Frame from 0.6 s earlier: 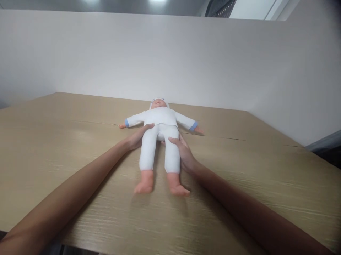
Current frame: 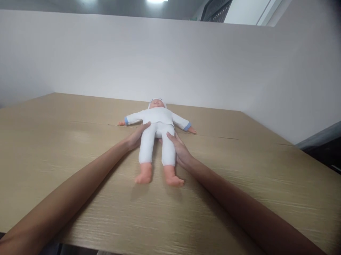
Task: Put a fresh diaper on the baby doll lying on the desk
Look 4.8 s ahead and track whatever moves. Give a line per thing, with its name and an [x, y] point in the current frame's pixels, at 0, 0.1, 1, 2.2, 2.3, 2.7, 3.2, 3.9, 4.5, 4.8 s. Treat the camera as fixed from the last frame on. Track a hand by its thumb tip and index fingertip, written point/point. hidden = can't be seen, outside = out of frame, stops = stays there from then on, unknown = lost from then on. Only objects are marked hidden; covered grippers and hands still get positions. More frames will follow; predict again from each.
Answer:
white disposable diaper: outside outside outside outside outside hidden outside [148, 208] [162, 220] [154, 212]
left hand: [152, 121]/[160, 125] [153, 124]/[158, 124] [152, 141]/[148, 134] unknown
right hand: [166, 132]/[167, 126] [165, 133]/[166, 127] [163, 149]/[168, 138] outside outside unknown

